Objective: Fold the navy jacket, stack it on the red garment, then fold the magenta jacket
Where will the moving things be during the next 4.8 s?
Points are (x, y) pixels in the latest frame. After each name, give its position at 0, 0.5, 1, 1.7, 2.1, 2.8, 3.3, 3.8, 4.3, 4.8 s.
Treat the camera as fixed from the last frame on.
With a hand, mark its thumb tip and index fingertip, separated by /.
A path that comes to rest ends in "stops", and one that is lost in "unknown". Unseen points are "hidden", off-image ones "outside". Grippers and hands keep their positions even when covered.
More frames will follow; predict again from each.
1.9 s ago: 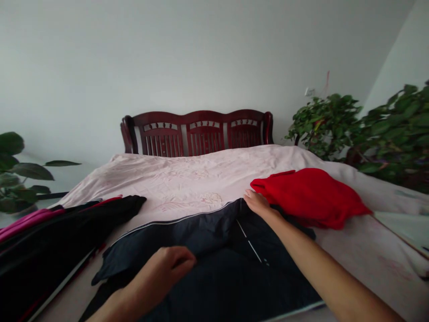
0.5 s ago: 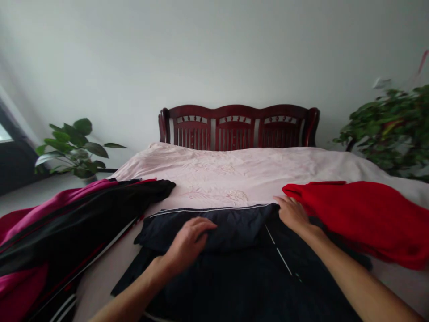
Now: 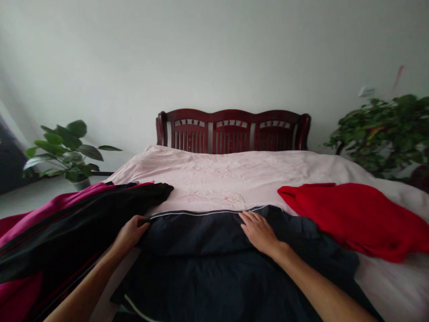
navy jacket with white piping: (221, 266) (221, 262) (220, 262) (224, 262) (226, 264) (227, 263) (227, 265) (232, 267) stops
left hand: (149, 221)/(147, 221) (161, 213)/(165, 215) (155, 216)/(156, 211) (159, 216)/(156, 211) (159, 218)/(155, 210) (247, 248)/(249, 243) (244, 265)/(261, 257) (182, 227)/(185, 214) (177, 235)/(183, 223) (198, 274)/(205, 264)
right hand: (243, 225)/(239, 214) (268, 219)/(253, 216) (271, 225)/(265, 228) (257, 205)/(259, 208) (269, 209)/(272, 214) (271, 205)/(278, 212) (274, 206)/(279, 211) (238, 233)/(237, 217) (266, 232)/(261, 226) (265, 252)/(258, 251)

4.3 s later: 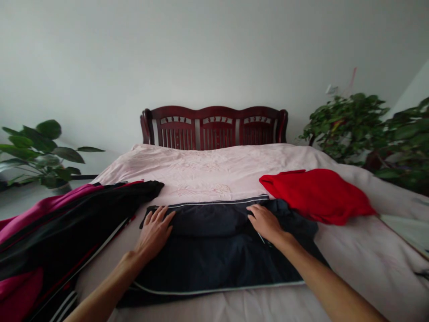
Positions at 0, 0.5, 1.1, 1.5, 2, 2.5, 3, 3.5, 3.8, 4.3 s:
left hand: (171, 225)/(176, 214) (191, 253)/(197, 246) (237, 225)/(240, 225) (225, 245)/(232, 251) (167, 234)/(166, 219) (163, 237)/(163, 223) stops
right hand: (248, 214)/(245, 210) (247, 230)/(242, 230) (243, 212)/(240, 213) (246, 214)/(240, 216) (230, 238)/(228, 220) (233, 238)/(232, 224) (251, 204)/(252, 195) (258, 202)/(260, 194) (257, 204)/(261, 197) (235, 226)/(236, 213)

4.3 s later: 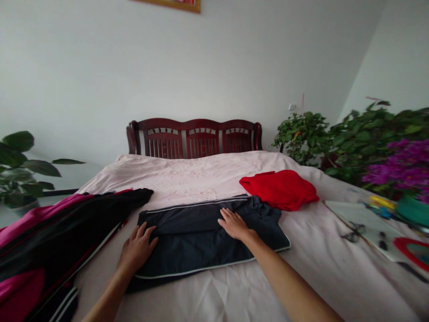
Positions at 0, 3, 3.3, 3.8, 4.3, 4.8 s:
navy jacket with white piping: (204, 236) (185, 252) (186, 252) (192, 245) (219, 241) (218, 240)
left hand: (155, 236)/(154, 227) (109, 247)/(110, 247) (111, 245)/(112, 246) (132, 213)/(131, 211) (206, 219)/(202, 212) (199, 251)/(200, 233)
right hand: (219, 219)/(220, 210) (219, 210)/(221, 202) (209, 211)/(211, 202) (168, 252)/(167, 236) unknown

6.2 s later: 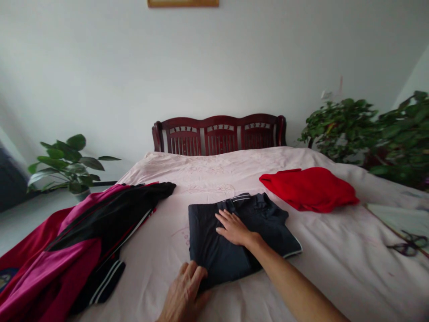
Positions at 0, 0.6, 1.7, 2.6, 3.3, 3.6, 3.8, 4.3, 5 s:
navy jacket with white piping: (239, 238) (238, 239) (221, 229) (218, 235) (221, 236) (212, 233) stops
left hand: (204, 290)/(208, 282) (204, 238)/(204, 236) (234, 241)/(231, 223) (249, 281)/(248, 247) (240, 270)/(246, 259) (198, 257)/(208, 258) (169, 243)/(181, 245) (203, 226)/(199, 213) (182, 222)/(175, 216)
right hand: (217, 229)/(216, 215) (211, 243)/(212, 226) unknown

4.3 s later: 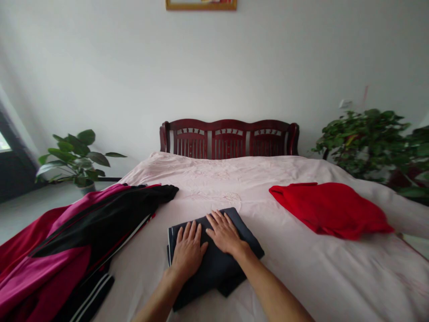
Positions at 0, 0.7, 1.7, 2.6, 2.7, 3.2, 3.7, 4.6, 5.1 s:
navy jacket with white piping: (212, 254) (212, 252) (217, 248) (217, 249) (217, 250) (218, 251) (221, 253) (219, 254) (222, 251)
left hand: (205, 241)/(201, 224) (181, 234)/(174, 225) (163, 261)/(176, 255) (185, 221)/(187, 219) (191, 217)/(193, 213) (210, 216)/(217, 202) (213, 220)/(213, 221) (207, 221)/(208, 222) unknown
right hand: (207, 228)/(207, 214) (231, 222)/(230, 211) (268, 247)/(259, 246) (248, 227)/(247, 219) (246, 221)/(244, 212) (232, 218)/(226, 215) (243, 227)/(234, 226) (240, 227)/(237, 223) (239, 217)/(240, 220)

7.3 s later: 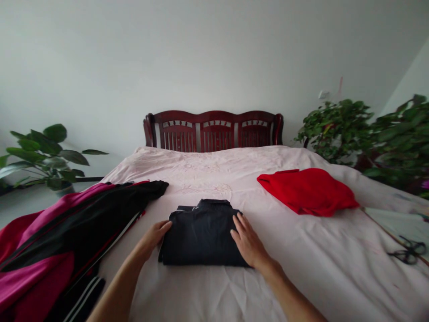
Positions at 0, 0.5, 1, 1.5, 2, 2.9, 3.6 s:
navy jacket with white piping: (205, 235) (211, 239) (216, 211) (217, 236) (216, 234) (226, 242) (277, 227)
left hand: (178, 223)/(177, 228) (183, 222)/(184, 228) (179, 221)/(179, 213) (188, 241)/(199, 235) (196, 267)/(210, 246) (240, 283)/(242, 265) (187, 261)/(191, 247)
right hand: (233, 229)/(234, 216) (237, 222)/(236, 218) (254, 207)/(251, 198) (253, 222)/(247, 212) (235, 243)/(228, 230) (253, 242)/(244, 238) (299, 207)/(294, 199)

